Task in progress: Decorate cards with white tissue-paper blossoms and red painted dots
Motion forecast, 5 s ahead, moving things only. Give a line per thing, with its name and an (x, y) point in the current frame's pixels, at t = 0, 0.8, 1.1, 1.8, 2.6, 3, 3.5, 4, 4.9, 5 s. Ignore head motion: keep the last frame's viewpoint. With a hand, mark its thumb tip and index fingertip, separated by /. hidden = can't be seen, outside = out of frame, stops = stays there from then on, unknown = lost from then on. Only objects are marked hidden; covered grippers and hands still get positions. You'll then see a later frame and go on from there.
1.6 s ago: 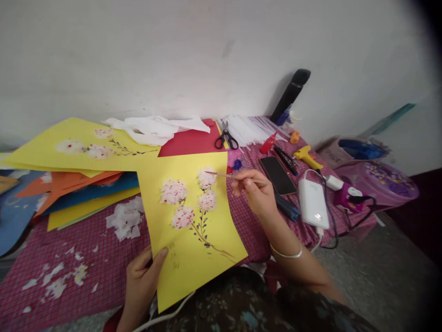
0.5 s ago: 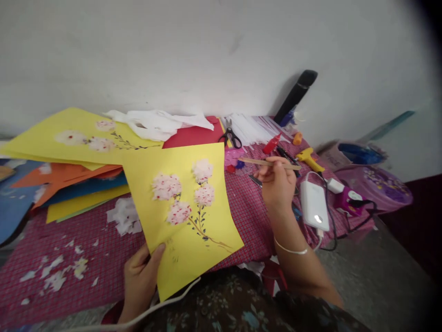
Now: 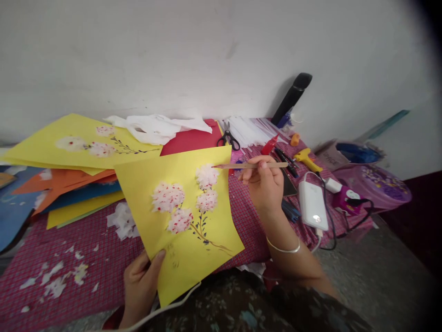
yellow card with four blossoms: (183, 214) (180, 212) (180, 212) (177, 209) (176, 207) (177, 206) (176, 206) (175, 204) (178, 209) (179, 210)
thin wooden paintbrush: (251, 166) (251, 168) (253, 167) (253, 169) (263, 165) (249, 173) (248, 176) (264, 166) (257, 163) (248, 168)
left hand: (164, 250)/(164, 248) (163, 251)/(163, 250) (163, 251)/(163, 251) (161, 250)/(158, 247) (160, 248)/(158, 242) stops
right hand: (261, 160)/(251, 164) (259, 166)/(248, 166) (261, 162)/(251, 165) (263, 165)/(253, 167) (275, 161)/(263, 164) (258, 168)/(246, 171) (258, 168)/(247, 172) (274, 160)/(262, 164) (266, 159)/(258, 161) (260, 164)/(252, 166)

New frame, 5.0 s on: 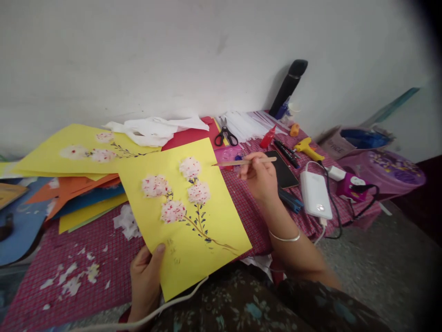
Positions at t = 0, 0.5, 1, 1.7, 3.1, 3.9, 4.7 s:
thin wooden paintbrush: (244, 162) (233, 168) (233, 169) (232, 166) (232, 168) (257, 158) (244, 162)
right hand: (254, 157)/(247, 160) (241, 164)/(234, 165) (241, 168)/(232, 166) (240, 168)/(230, 164) (245, 165)/(236, 167) (271, 148)/(256, 156) (244, 159)/(239, 161)

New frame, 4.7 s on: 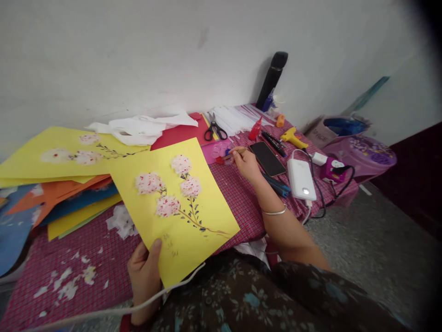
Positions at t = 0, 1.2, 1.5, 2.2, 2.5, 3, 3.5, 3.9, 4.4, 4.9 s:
yellow card with four blossoms: (173, 203) (177, 204) (178, 205) (178, 205) (178, 205) (177, 205) (184, 209) stops
thin wooden paintbrush: (233, 154) (227, 155) (228, 155) (218, 163) (214, 169) (245, 148) (236, 151) (210, 176) stops
left hand: (161, 239)/(159, 234) (163, 240)/(162, 236) (164, 239)/(162, 235) (164, 239)/(162, 235) (164, 239)/(162, 235) (163, 237)/(159, 232) (165, 238)/(165, 234) (167, 238)/(170, 234) stops
right hand: (233, 151)/(229, 154) (235, 149)/(227, 153) (238, 149)/(230, 152) (223, 165)/(217, 164) (219, 171)/(214, 171) (244, 142)/(241, 148) (237, 148)/(233, 153) (214, 178)/(208, 178) (212, 178)/(206, 178) (209, 180)/(202, 179)

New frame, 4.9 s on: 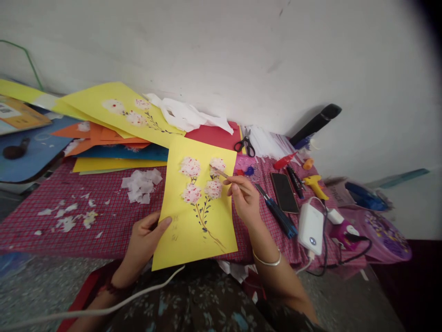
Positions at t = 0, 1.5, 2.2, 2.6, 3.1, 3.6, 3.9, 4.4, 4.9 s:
yellow card with four blossoms: (198, 200) (196, 200) (196, 201) (198, 200) (197, 201) (197, 201) (196, 207) (203, 207) (201, 192)
thin wooden paintbrush: (233, 181) (241, 182) (234, 181) (236, 178) (235, 177) (249, 176) (274, 171) (279, 176) (257, 179)
left hand: (172, 218)/(172, 218) (172, 218)/(173, 217) (172, 219)/(173, 218) (173, 220)/(174, 218) (173, 221)/(174, 218) (172, 220)/(173, 217) (170, 220)/(168, 215) (165, 233)/(162, 223) (166, 213)/(164, 203)
right hand: (233, 186)/(227, 182) (246, 183)/(240, 183) (238, 183)/(232, 181) (240, 183)/(233, 176) (240, 182)/(233, 176) (257, 177)/(251, 174) (278, 168)/(271, 169) (283, 169)/(272, 166) (257, 177)/(245, 173)

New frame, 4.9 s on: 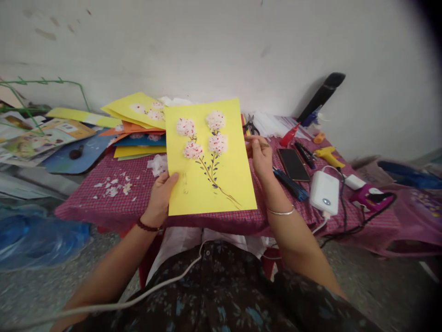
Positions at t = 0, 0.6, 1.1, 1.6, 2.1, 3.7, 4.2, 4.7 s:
yellow card with four blossoms: (208, 158) (234, 147) (221, 150) (218, 150) (210, 147) (223, 167) (223, 170) (223, 170)
thin wooden paintbrush: (256, 141) (269, 144) (260, 147) (248, 146) (281, 129) (258, 146) stops
small torn paper scraps: (114, 188) (114, 188) (114, 188) (114, 188) (114, 188) (114, 188) (114, 188) (123, 186)
left hand: (181, 173)/(179, 170) (207, 155)/(209, 165) (198, 151)/(202, 163) unknown
right hand: (254, 137)/(246, 139) (259, 141)/(260, 142) (251, 141)/(251, 145) (244, 140)/(241, 147) (282, 135)/(275, 132) (270, 141)/(264, 144) (270, 141)/(261, 145) (270, 142)/(259, 143)

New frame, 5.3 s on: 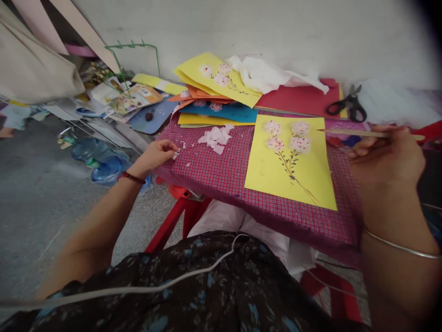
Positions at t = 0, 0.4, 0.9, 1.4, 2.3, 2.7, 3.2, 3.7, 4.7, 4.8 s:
thin wooden paintbrush: (318, 133) (272, 133) (199, 173) stops
left hand: (177, 154)/(178, 152) (183, 155)/(183, 156) (179, 154)/(180, 157) (166, 147)/(166, 147) (164, 160)/(163, 160) (159, 154)/(159, 158) (152, 153)/(151, 151) (160, 143)/(158, 144) (152, 151)/(150, 152) (152, 152)/(153, 152)

